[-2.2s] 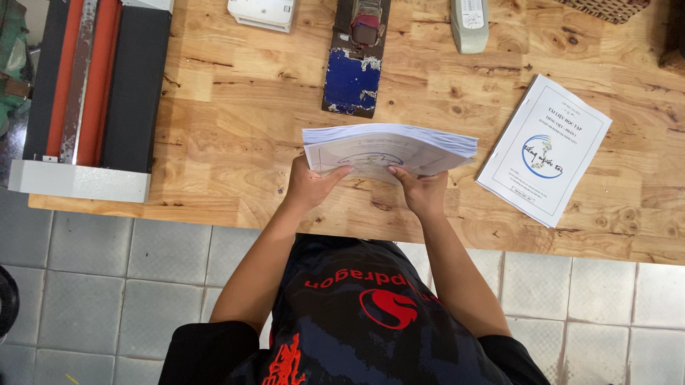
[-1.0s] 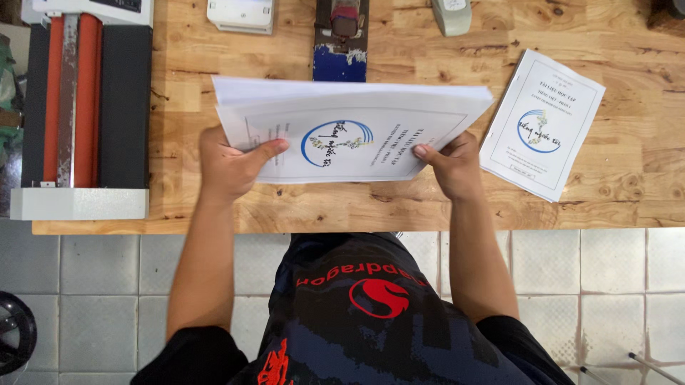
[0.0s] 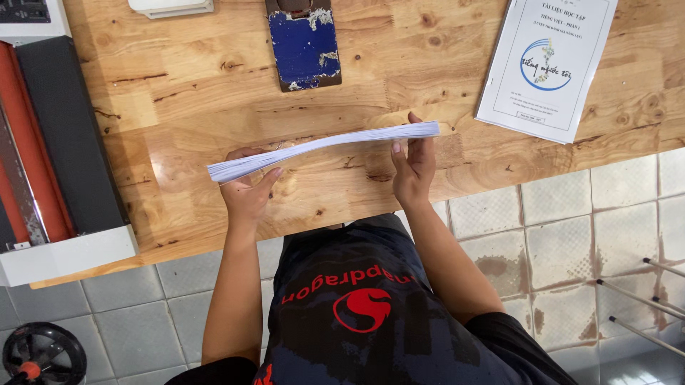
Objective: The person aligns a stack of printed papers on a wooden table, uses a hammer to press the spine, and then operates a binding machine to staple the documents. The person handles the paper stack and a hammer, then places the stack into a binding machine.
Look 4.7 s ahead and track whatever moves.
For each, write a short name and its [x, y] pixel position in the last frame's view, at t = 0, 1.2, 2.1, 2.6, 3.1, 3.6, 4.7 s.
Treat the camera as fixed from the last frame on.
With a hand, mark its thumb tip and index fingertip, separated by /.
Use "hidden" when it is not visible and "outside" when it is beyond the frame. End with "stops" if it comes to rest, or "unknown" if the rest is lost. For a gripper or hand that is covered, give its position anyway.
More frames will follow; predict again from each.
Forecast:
left hand: [283, 170]/[261, 155] [276, 159]/[262, 150] [277, 163]/[250, 144] [279, 160]/[257, 147] [278, 162]/[256, 148] [275, 162]/[262, 150] [272, 161]/[257, 150]
right hand: [393, 141]/[420, 109] [400, 139]/[406, 119] [400, 136]/[420, 111] [400, 137]/[419, 112] [396, 143]/[424, 112] [392, 141]/[409, 112] [394, 142]/[410, 118]

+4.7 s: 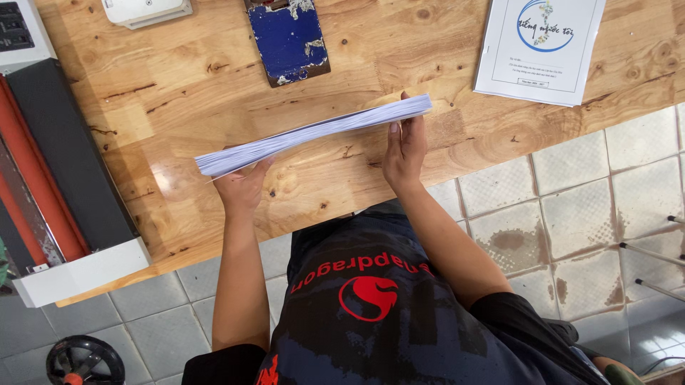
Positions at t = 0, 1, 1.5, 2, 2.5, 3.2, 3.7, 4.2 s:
stack of printed papers with clear cover: [314, 130] [309, 116] [332, 77] [339, 93] [353, 79] [320, 105] [319, 110] [319, 112]
left hand: [272, 156]/[256, 146] [248, 134]/[212, 118] [287, 124]/[281, 113] [302, 126]/[295, 115] [325, 121]/[309, 53] [235, 131]/[226, 117] [267, 146]/[257, 137] [277, 147]/[257, 131]
right hand: [395, 123]/[409, 96] [336, 106]/[327, 99] [367, 102]/[373, 96] [353, 113]/[358, 103] [353, 109]/[358, 98] [404, 117]/[405, 84] [382, 109]/[388, 91] [393, 107]/[413, 72]

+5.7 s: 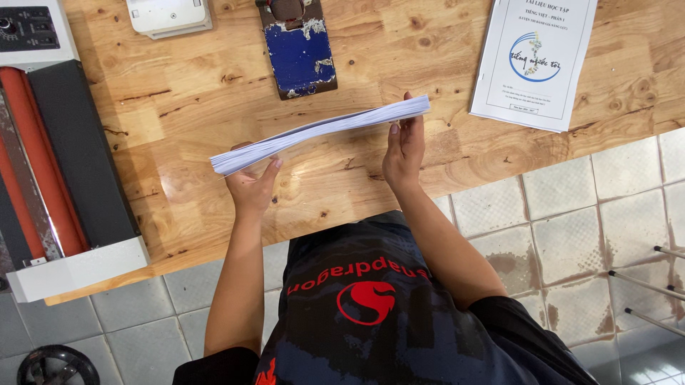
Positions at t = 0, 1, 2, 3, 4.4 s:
stack of printed papers with clear cover: [321, 128] [318, 118] [310, 83] [334, 74] [343, 68]
left hand: [281, 159]/[263, 147] [272, 146]/[260, 131] [266, 111]/[259, 98] [275, 100]/[270, 96] [417, 116]/[418, 103]
right hand: [396, 124]/[411, 95] [403, 116]/[403, 108] [384, 74]/[380, 65] [404, 68]/[398, 60] [415, 68]/[411, 63]

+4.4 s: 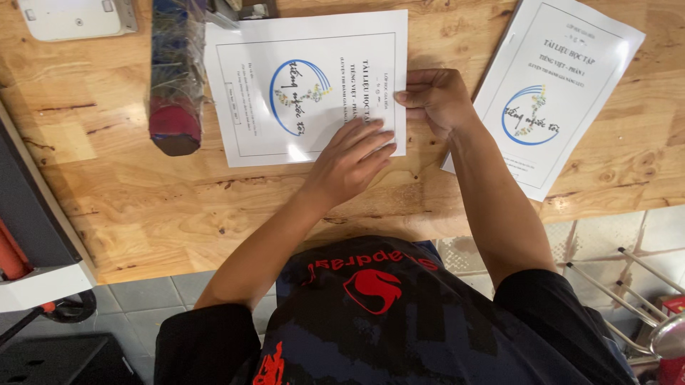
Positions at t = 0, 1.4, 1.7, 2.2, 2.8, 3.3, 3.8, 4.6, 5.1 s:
stack of printed papers with clear cover: [308, 88] [306, 89] [313, 86] [317, 127] [309, 148] [311, 150] [308, 153] [308, 149] [307, 156]
left hand: [383, 163]/[386, 149] [376, 156]/[372, 146] [238, 91]/[205, 79] [251, 137]/[232, 129] [244, 180]/[227, 166] [263, 180]/[241, 170] [264, 182]/[242, 175] [260, 177]/[247, 170] [261, 179]/[238, 172]
right hand: [396, 92]/[396, 81] [395, 98]/[395, 80] [395, 97]/[396, 76] [399, 133]/[398, 115] [395, 143]/[400, 133] [379, 143]/[404, 108] [389, 140]/[416, 113] stops

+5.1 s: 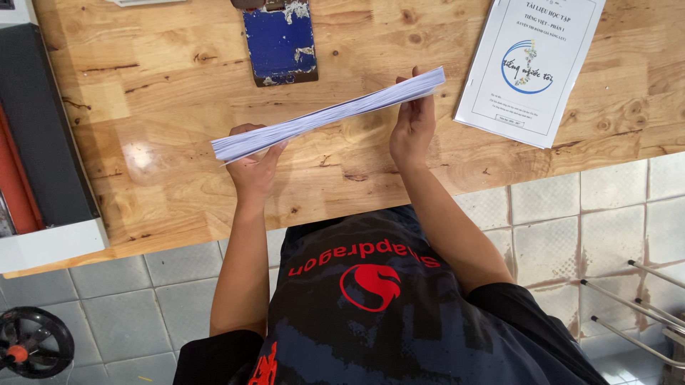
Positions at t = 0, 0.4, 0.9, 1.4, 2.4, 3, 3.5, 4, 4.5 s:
stack of printed papers with clear cover: [329, 114] [329, 115] [326, 111] [308, 88] [299, 72] [305, 68] [314, 65] [322, 61] [325, 61]
left hand: [285, 139]/[264, 131] [282, 139]/[267, 133] [278, 134]/[265, 124] [263, 124]/[252, 105] [257, 96]/[245, 79] [263, 91]/[246, 74] [241, 78]/[243, 77] [238, 72]/[241, 73] [246, 73]/[235, 73]
right hand: [405, 96]/[421, 67] [403, 96]/[411, 69] [408, 99]/[409, 94] [399, 99]/[397, 87] [381, 80]/[380, 71] [385, 75]/[383, 67] [392, 72]/[390, 63] [398, 72]/[396, 63] [400, 70]/[398, 63]

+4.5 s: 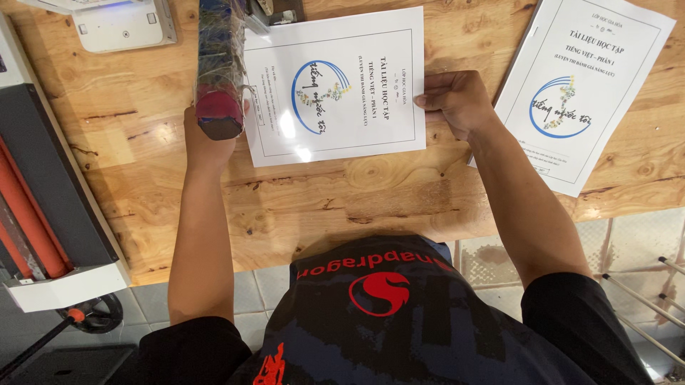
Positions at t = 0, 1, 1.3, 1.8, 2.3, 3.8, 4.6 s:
blue heavy-duty stapler with red-tipped lever: [228, 46] [228, 46] [228, 46] [228, 46] [228, 46] [223, 31] [228, 65]
left hand: [247, 105]/[236, 104] [248, 103]/[225, 97] [246, 84]/[210, 65] [260, 64]/[236, 38] [264, 58]/[238, 33] [253, 60]/[189, 13] [201, 53]/[228, 41]
right hand: [417, 98]/[415, 87] [417, 94]/[416, 83] [416, 94]/[415, 83] [416, 93]/[415, 82] [416, 93]/[413, 82] [404, 85]/[402, 74] [407, 87]/[403, 75]

